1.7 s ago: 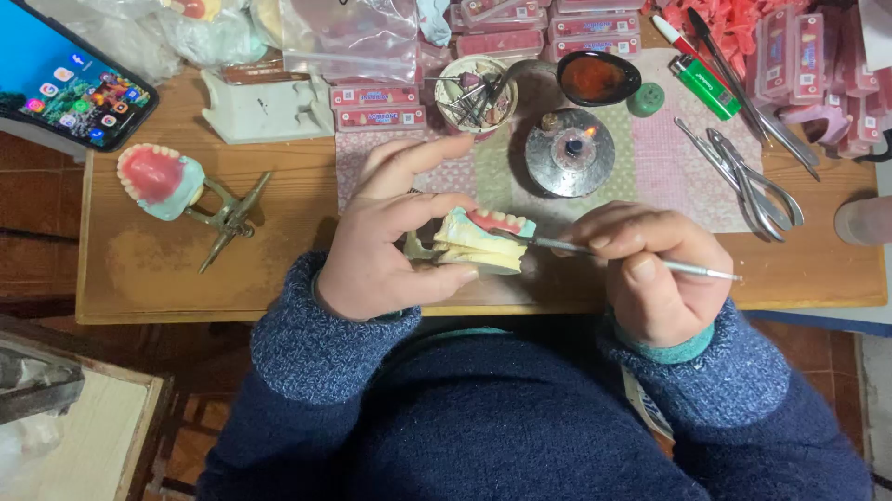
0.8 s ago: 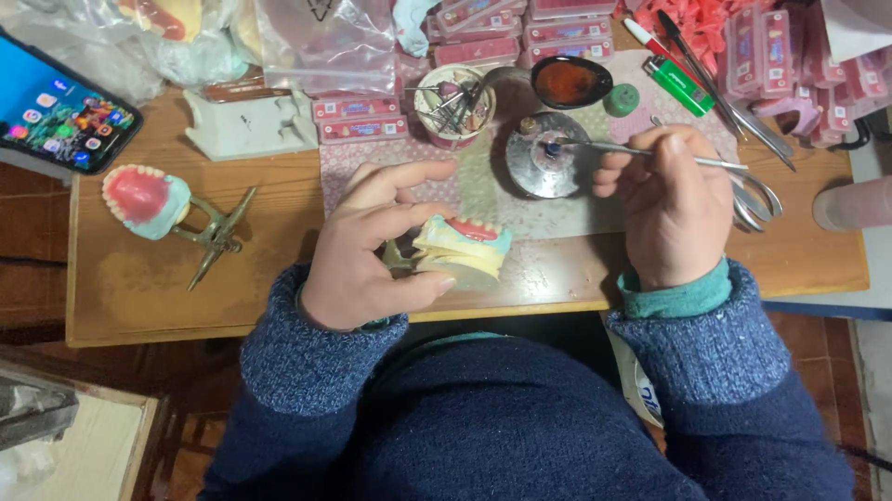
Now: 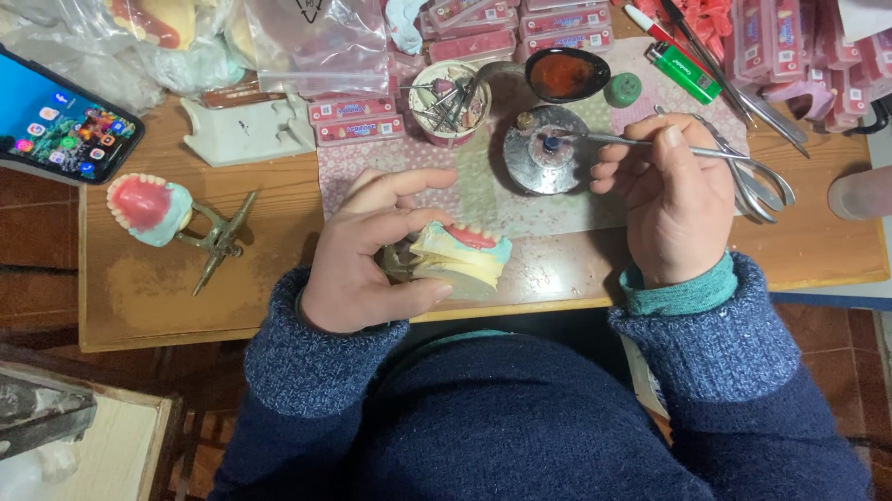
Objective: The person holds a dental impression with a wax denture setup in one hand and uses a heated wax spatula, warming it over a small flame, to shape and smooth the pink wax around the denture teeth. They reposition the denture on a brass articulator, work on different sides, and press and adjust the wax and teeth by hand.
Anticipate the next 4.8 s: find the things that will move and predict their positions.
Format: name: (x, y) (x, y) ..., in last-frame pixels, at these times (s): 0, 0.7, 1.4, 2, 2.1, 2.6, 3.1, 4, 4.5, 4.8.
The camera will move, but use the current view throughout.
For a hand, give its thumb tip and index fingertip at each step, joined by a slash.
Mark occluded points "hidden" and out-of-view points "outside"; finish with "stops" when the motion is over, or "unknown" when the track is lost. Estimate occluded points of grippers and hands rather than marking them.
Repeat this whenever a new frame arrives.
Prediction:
lower denture cast on brass articulator: (459, 257) (458, 262) (452, 272) (454, 274) (455, 275) (455, 277) (461, 275) (453, 276) stops
metal wax spatula: (655, 145) (670, 103) (593, 281) (619, 296) (625, 294) (637, 282) (707, 92) (671, 191) (642, 252) (644, 269)
left hand: (443, 294)/(448, 220) (441, 298)/(448, 223) (428, 302)/(453, 237) (431, 305)/(452, 233) (429, 307)/(453, 234) (434, 312)/(457, 247) (442, 308)/(458, 241) stops
right hand: (675, 131)/(643, 131) (699, 91)/(663, 100) (597, 282)/(580, 272) (603, 298)/(601, 284) (612, 291)/(608, 282) (622, 279)/(616, 270) (740, 81)/(705, 86) (709, 178)/(667, 189) (652, 252)/(636, 245) (639, 267)/(632, 251)

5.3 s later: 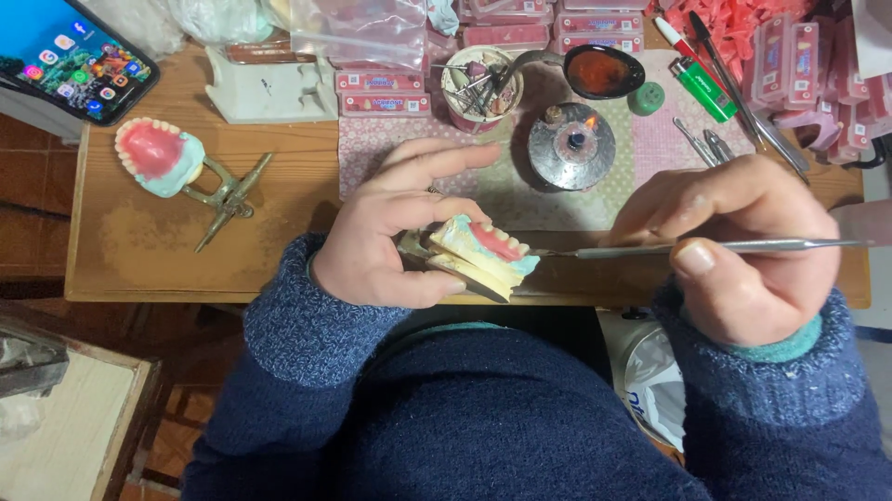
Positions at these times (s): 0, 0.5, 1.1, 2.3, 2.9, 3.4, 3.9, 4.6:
lower denture cast on brass articulator: (478, 256) (479, 256) (486, 247) (504, 267) (516, 259) (503, 256) (488, 235) (486, 235)
metal wax spatula: (693, 248) (667, 265) (591, 195) (591, 214) (615, 223) (605, 225) (722, 111) (683, 144)
left hand: (456, 283)/(484, 224) (458, 283)/(486, 225) (464, 272)/(477, 213) (501, 291)/(504, 221) (518, 279)/(531, 223) (514, 277)/(513, 226) (477, 259)/(479, 211) (477, 259)/(485, 211)
right hand: (694, 241)/(688, 224) (669, 267)/(640, 254) (565, 281)/(584, 232) (522, 299)/(584, 250) (531, 289)/(607, 256) (528, 287)/(578, 270) (740, 102)/(709, 88) (710, 140)/(679, 132)

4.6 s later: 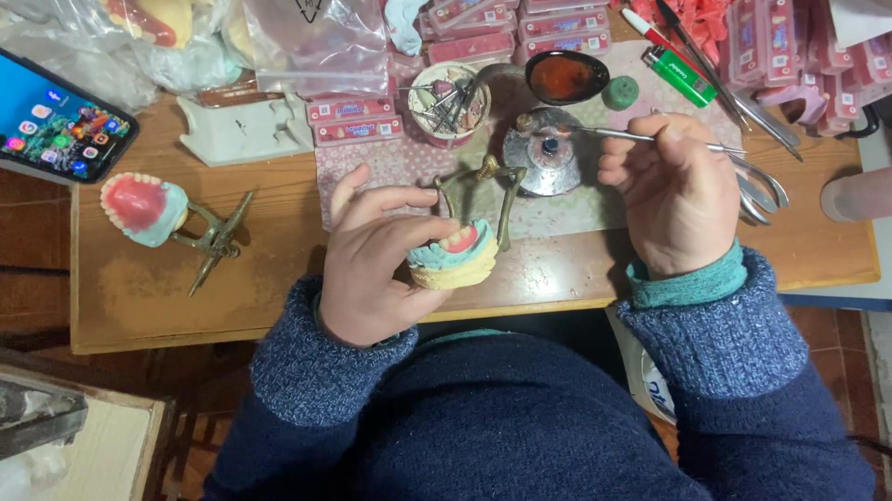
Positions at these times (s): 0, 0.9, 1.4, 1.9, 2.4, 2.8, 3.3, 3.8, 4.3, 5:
lower denture cast on brass articulator: (457, 252) (460, 261) (458, 257) (456, 258) (451, 272) (448, 274) (453, 275) (449, 281) stops
metal wax spatula: (652, 139) (559, 283) (547, 316) (548, 313) (545, 318) (545, 316) (560, 318) (686, 90) (678, 103) (619, 209)
left hand: (452, 276)/(453, 229) (458, 285)/(453, 233) (450, 279)/(445, 233) (449, 286)/(443, 233) (458, 306)/(447, 244) (463, 316)/(454, 250) (461, 315)/(451, 247) (453, 321)/(446, 252) (450, 316)/(444, 250) (458, 320)/(452, 258)
right hand: (679, 132)/(647, 127) (567, 286)/(547, 274) (541, 320)/(521, 304) (536, 316)/(517, 301) (530, 318)/(516, 299) (529, 309)/(514, 290) (534, 319)/(536, 303) (724, 79)/(694, 82) (702, 96)/(670, 100) (659, 198)/(632, 212)

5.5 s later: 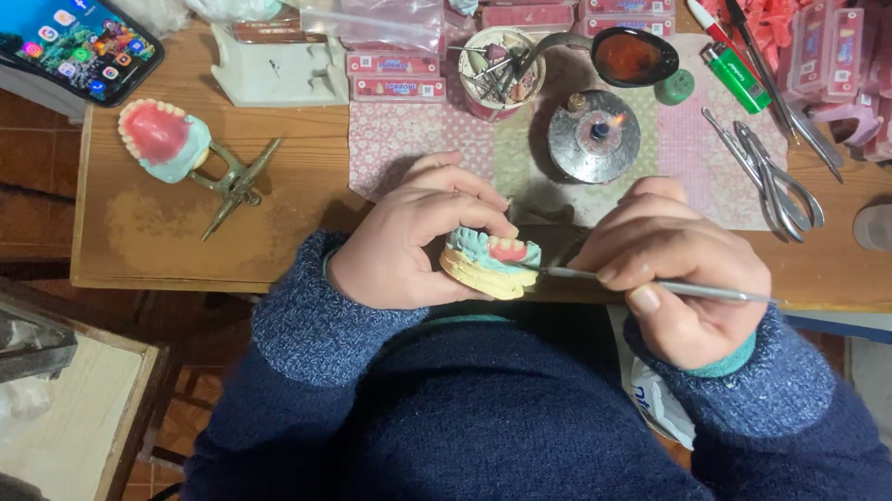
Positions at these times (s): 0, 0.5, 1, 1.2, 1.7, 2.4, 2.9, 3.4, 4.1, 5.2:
lower denture cast on brass articulator: (492, 262) (493, 264) (492, 261) (494, 261) (492, 260) (492, 260) (492, 264) (492, 261) (508, 262) (489, 233)
metal wax spatula: (644, 284) (631, 296) (625, 337) (614, 335) (600, 344) (612, 335) (659, 262) (712, 252) (585, 225) (702, 178)
left hand: (496, 296)/(502, 234) (497, 293)/(504, 236) (496, 295)/(501, 235) (498, 296)/(502, 233) (496, 294)/(499, 235) (496, 293)/(499, 235) (496, 295)/(500, 236) (495, 294)/(498, 235) (515, 264)/(499, 241) (507, 277)/(485, 142)
right hand: (634, 285)/(623, 275) (613, 306)/(603, 290) (595, 335)/(591, 325) (580, 331)/(579, 322) (565, 335)/(568, 326) (580, 330)/(580, 322) (649, 272)/(640, 260) (685, 267)/(668, 246) (542, 261)/(575, 271) (630, 252)/(639, 239)

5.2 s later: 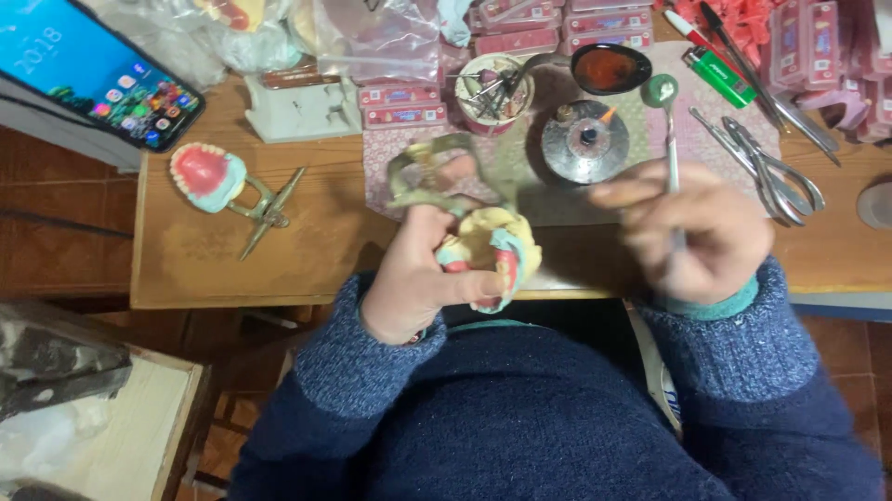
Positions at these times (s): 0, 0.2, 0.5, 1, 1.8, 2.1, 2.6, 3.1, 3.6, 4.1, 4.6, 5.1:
lower denture cast on brass articulator: (484, 244) (483, 227) (486, 212) (487, 212) (485, 224) (488, 229) (488, 229) (483, 225) (481, 224) (481, 222) (487, 203) (484, 207)
metal wax spatula: (673, 181) (700, 153) (703, 149) (711, 106) (649, 213) (626, 236) (621, 260) (587, 295) (589, 300) (618, 297) (685, 157) (689, 156)
left hand: (499, 282)/(477, 161) (502, 263)/(490, 171) (503, 246)/(477, 161) (435, 201)/(466, 176) (500, 255)/(478, 189) (503, 258)/(483, 196) (501, 262)/(477, 191) (493, 258)/(468, 189) (489, 259)/(465, 188) (484, 254)/(462, 182) (489, 272)/(454, 150) (491, 273)/(462, 161)
right hand: (614, 254)/(620, 241) (719, 149)/(694, 137) (728, 136)/(684, 131) (737, 96)/(705, 106) (686, 203)/(652, 214) (641, 236)/(625, 237) (625, 272)/(616, 257) (572, 303)/(569, 277) (575, 311)/(574, 288) (609, 301)/(597, 272) (717, 140)/(677, 145) (721, 140)/(678, 153)

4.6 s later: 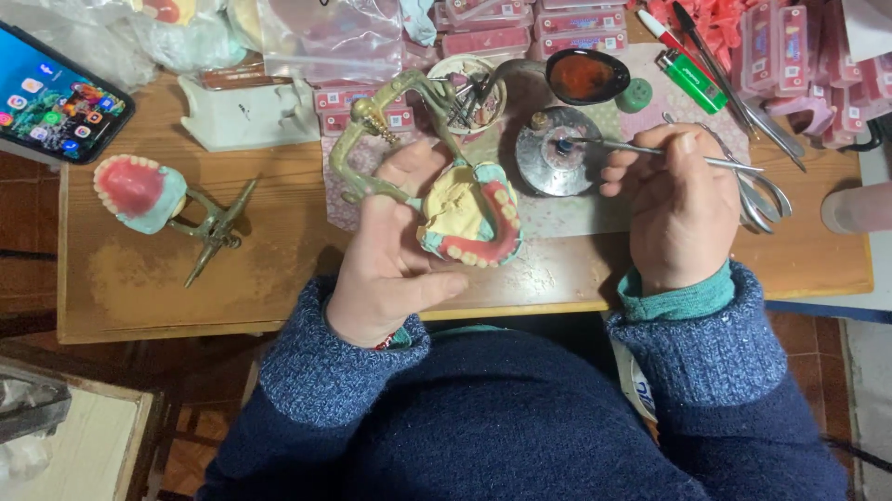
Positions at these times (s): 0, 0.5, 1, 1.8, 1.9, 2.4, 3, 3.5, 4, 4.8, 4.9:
lower denture cast on brass articulator: (460, 206) (456, 211) (457, 206) (464, 214) (464, 215) (476, 228) (476, 231) (473, 228) (475, 230) (466, 216) (467, 216)
metal wax spatula: (661, 153) (665, 153) (707, 93) (656, 137) (657, 152) (634, 211) (635, 218) (649, 212) (623, 237) (702, 89) (690, 106)
left hand: (464, 282)/(422, 147) (465, 280)/(432, 162) (473, 276)/(415, 179) (469, 273)/(431, 191) (467, 275)/(434, 180) (474, 289)/(452, 178) (477, 294)/(446, 190) (470, 294)/(436, 181) (480, 282)/(436, 203) (474, 274)/(428, 180) (474, 272)/(431, 177)
right hand: (694, 136)/(653, 140) (698, 137)/(654, 148) (749, 79)/(707, 93) (708, 129)/(673, 144) (707, 143)/(670, 161) (642, 206)/(619, 208) (652, 220)/(635, 215) (677, 211)/(649, 209) (607, 236)/(599, 228) (749, 83)/(697, 100) (746, 95)/(691, 118)

